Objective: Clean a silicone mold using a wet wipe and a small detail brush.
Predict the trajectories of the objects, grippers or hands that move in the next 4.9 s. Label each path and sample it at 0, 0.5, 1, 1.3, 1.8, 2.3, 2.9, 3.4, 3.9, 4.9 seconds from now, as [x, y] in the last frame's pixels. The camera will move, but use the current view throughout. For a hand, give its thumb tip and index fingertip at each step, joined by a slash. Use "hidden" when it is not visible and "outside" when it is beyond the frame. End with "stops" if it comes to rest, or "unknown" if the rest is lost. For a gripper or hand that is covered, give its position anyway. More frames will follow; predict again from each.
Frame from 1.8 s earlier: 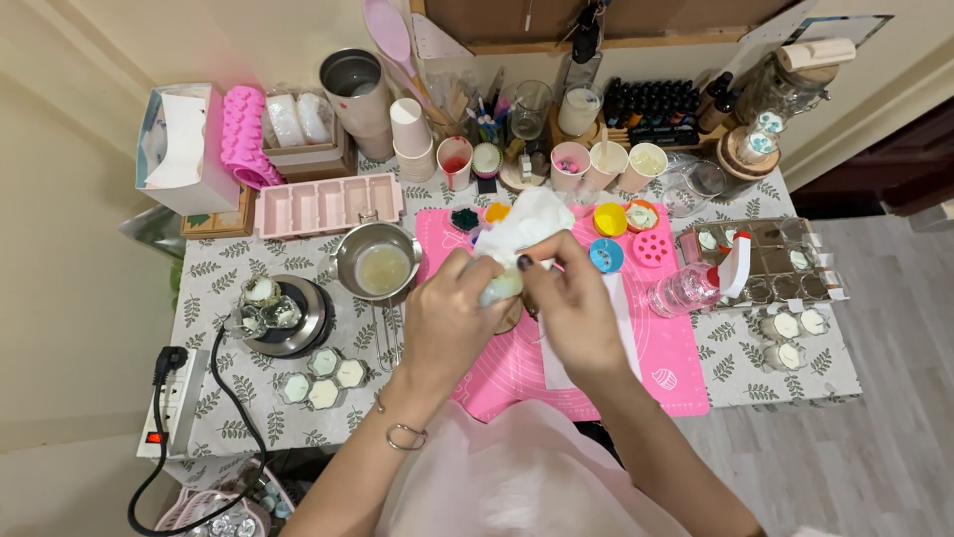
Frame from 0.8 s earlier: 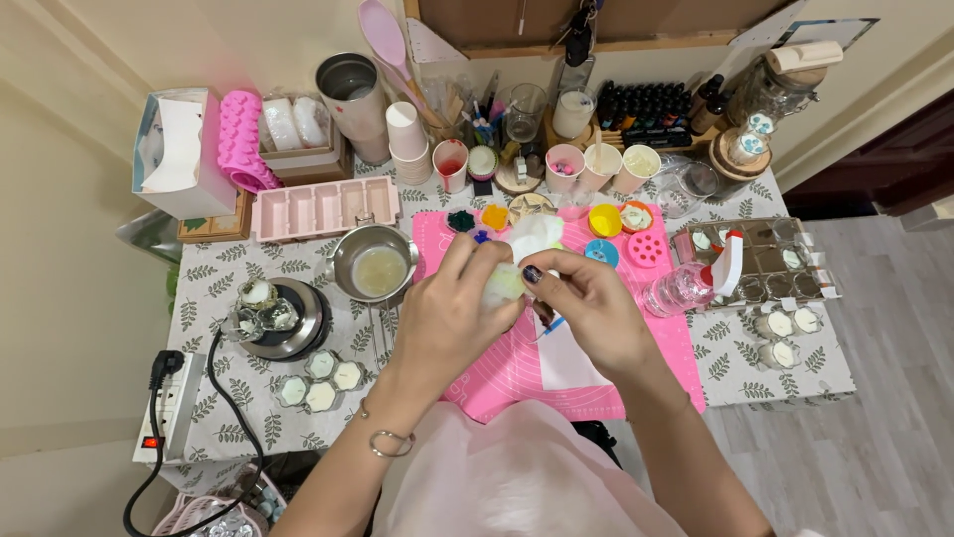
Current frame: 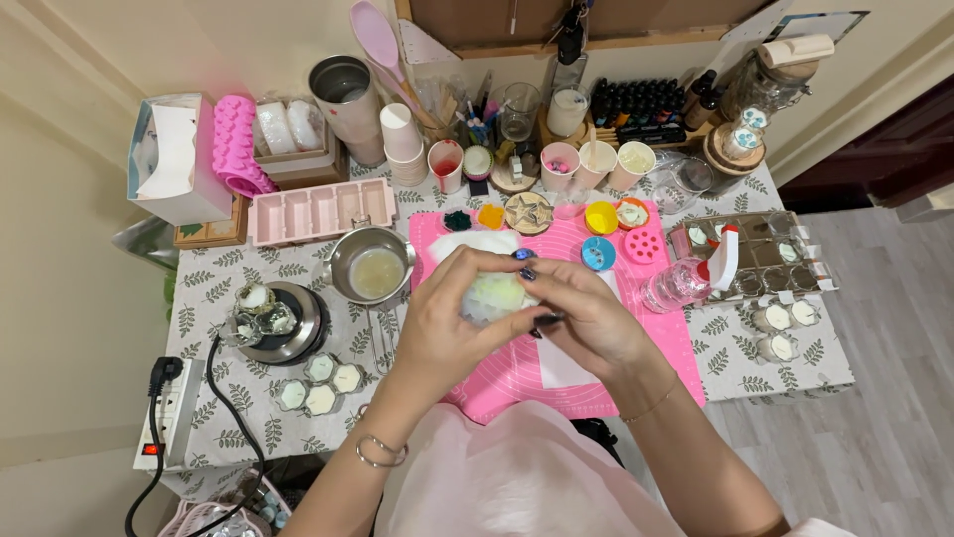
translucent square silicone mold: [495, 297] [466, 283] [500, 289] [498, 284] [483, 291] [470, 291] [483, 294] [467, 293] [466, 287] [487, 289]
white wet wipe: [474, 246] [542, 267] [517, 231] [507, 233] [492, 234] [491, 220] [472, 232] [506, 194] [518, 205] [491, 202]
left hand: [540, 320]/[512, 263] [494, 301]/[458, 234] [507, 319]/[508, 250] [515, 322]/[502, 235] [518, 314]/[493, 246] [501, 294]/[476, 245] [512, 310]/[486, 246] [492, 306]/[478, 246] [471, 297]/[476, 239] [465, 301]/[475, 267]
right hand: [530, 278]/[508, 277] [561, 284]/[559, 242] [541, 284]/[523, 263] [549, 280]/[528, 257] [530, 285]/[509, 271] [530, 284]/[504, 270] [518, 275]/[491, 271] [511, 282]/[491, 262] [549, 248]/[539, 207] [507, 276]/[506, 257]

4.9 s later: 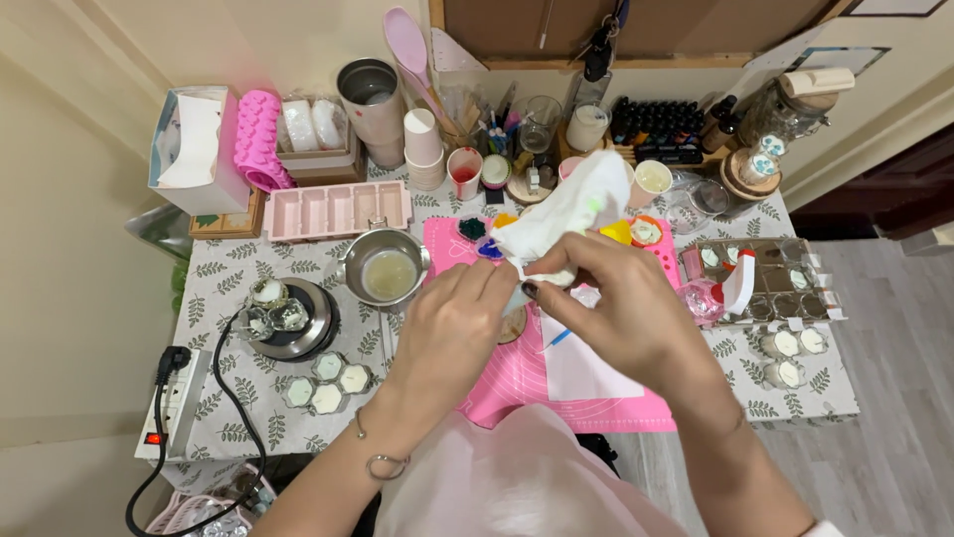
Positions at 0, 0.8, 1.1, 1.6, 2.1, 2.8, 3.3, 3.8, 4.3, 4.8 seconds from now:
translucent square silicone mold: [516, 297] [577, 266] [564, 265] [548, 278] [598, 284] [623, 283] [621, 286] [620, 287] [620, 288] [608, 281]
white wet wipe: [568, 213] [641, 279] [642, 319] [636, 357] stops
blue-handled detail brush: [562, 336] [562, 336] [562, 336] [562, 355] [735, 277] [799, 322] [808, 327] [823, 327] [817, 333] [817, 333]
left hand: [492, 308]/[506, 275] [564, 282]/[582, 236] [560, 278]/[572, 235] [555, 285]/[552, 246] [595, 295]/[608, 251] [608, 298]/[629, 240] [606, 297]/[628, 242] [635, 295]/[630, 248] [633, 290]/[629, 246] [623, 285]/[614, 246]
right hand: [540, 286]/[539, 267] [630, 334]/[635, 329] [601, 350]/[611, 335] [571, 359]/[563, 351] [722, 295]/[708, 265] [699, 292]/[692, 278] [705, 296]/[696, 286] [726, 296]/[709, 284] [715, 301]/[703, 293] [716, 297]/[708, 288]

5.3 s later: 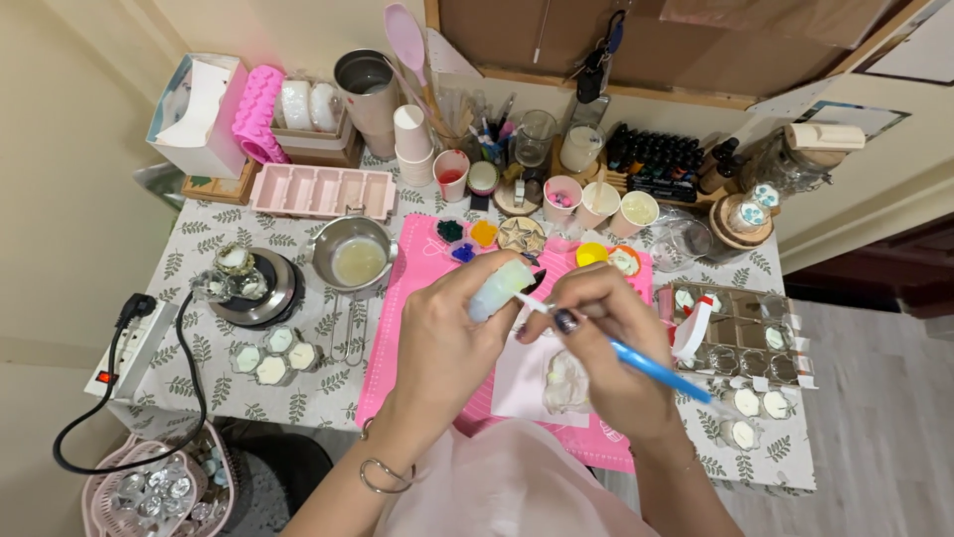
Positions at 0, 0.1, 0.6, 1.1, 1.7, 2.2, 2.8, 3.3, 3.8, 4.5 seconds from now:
translucent square silicone mold: [499, 289] [497, 289] [526, 276] [516, 270] [533, 314] [531, 303] [503, 302] [497, 274] [525, 300] [394, 295]
white wet wipe: [566, 382] [566, 382] [566, 382] [566, 382] [566, 382] [575, 342] [540, 325] [540, 289] [540, 262] [487, 273]
blue-handled detail brush: [641, 362] [688, 347] [659, 327] [670, 357] [572, 428] [652, 383] [615, 379] [575, 364] [591, 311] [546, 257]
left hand: [515, 296]/[514, 256] [523, 298]/[511, 253] [528, 291]/[546, 292] [526, 292]/[529, 293] [535, 324]/[544, 276] [553, 355]/[553, 290] [511, 334]/[527, 317] [515, 304]/[514, 282] [543, 331]/[506, 264] [393, 306]/[396, 276]
right hand: [568, 318]/[565, 311] [613, 306]/[606, 294] [619, 300]/[606, 294] [646, 338]/[638, 328] [560, 422]/[567, 397] [602, 357]/[600, 334] [551, 346]/[550, 328] [538, 350]/[546, 278] [544, 298]/[537, 270] [508, 244]/[488, 238]

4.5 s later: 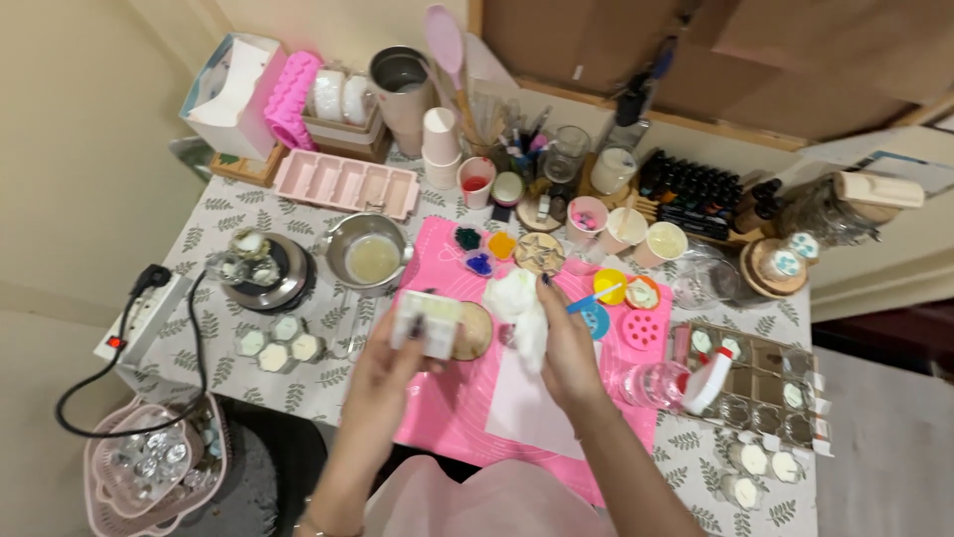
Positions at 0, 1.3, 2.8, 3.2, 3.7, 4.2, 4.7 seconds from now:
translucent square silicone mold: [426, 324] [345, 118] [332, 123] [377, 149] stops
white wet wipe: [519, 310] [350, 117] hidden [351, 229] [593, 271] [638, 312] [542, 320]
blue-handled detail brush: [581, 303] [355, 110] [351, 94] [335, 168] [368, 250] [485, 298] [512, 379]
left hand: [424, 334]/[429, 301] [323, 114]/[322, 116] [317, 126]/[303, 104] [315, 164]/[339, 159] [339, 227]/[374, 222] [477, 313]/[508, 315] [500, 373]/[527, 370]
right hand: [544, 285]/[524, 273] [337, 128]/[368, 103] [331, 94]/[345, 105] [302, 182]/[299, 191] [630, 211]/[585, 212] [660, 270]/[628, 300] [551, 296]/[534, 299]

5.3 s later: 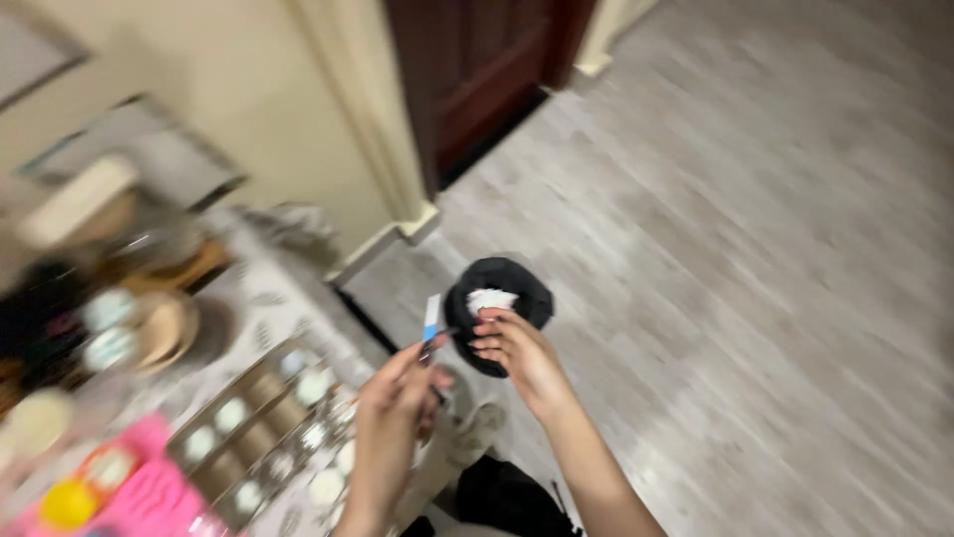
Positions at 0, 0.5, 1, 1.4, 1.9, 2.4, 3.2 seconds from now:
blue-handled detail brush: [429, 337] [576, 396] [527, 398] [528, 401] [551, 394] [429, 352] [388, 356]
left hand: [424, 364]/[437, 340] [544, 420]/[555, 411] [453, 406]/[463, 386] [454, 405]/[455, 398] [461, 402]/[458, 400] [378, 380]/[382, 351] [311, 354]/[311, 361]
right hand: [503, 324]/[485, 318] [603, 380]/[582, 377] [612, 410]/[594, 394] [605, 406]/[596, 395] [614, 399]/[601, 396] [491, 364]/[483, 359] [457, 360]/[447, 355]

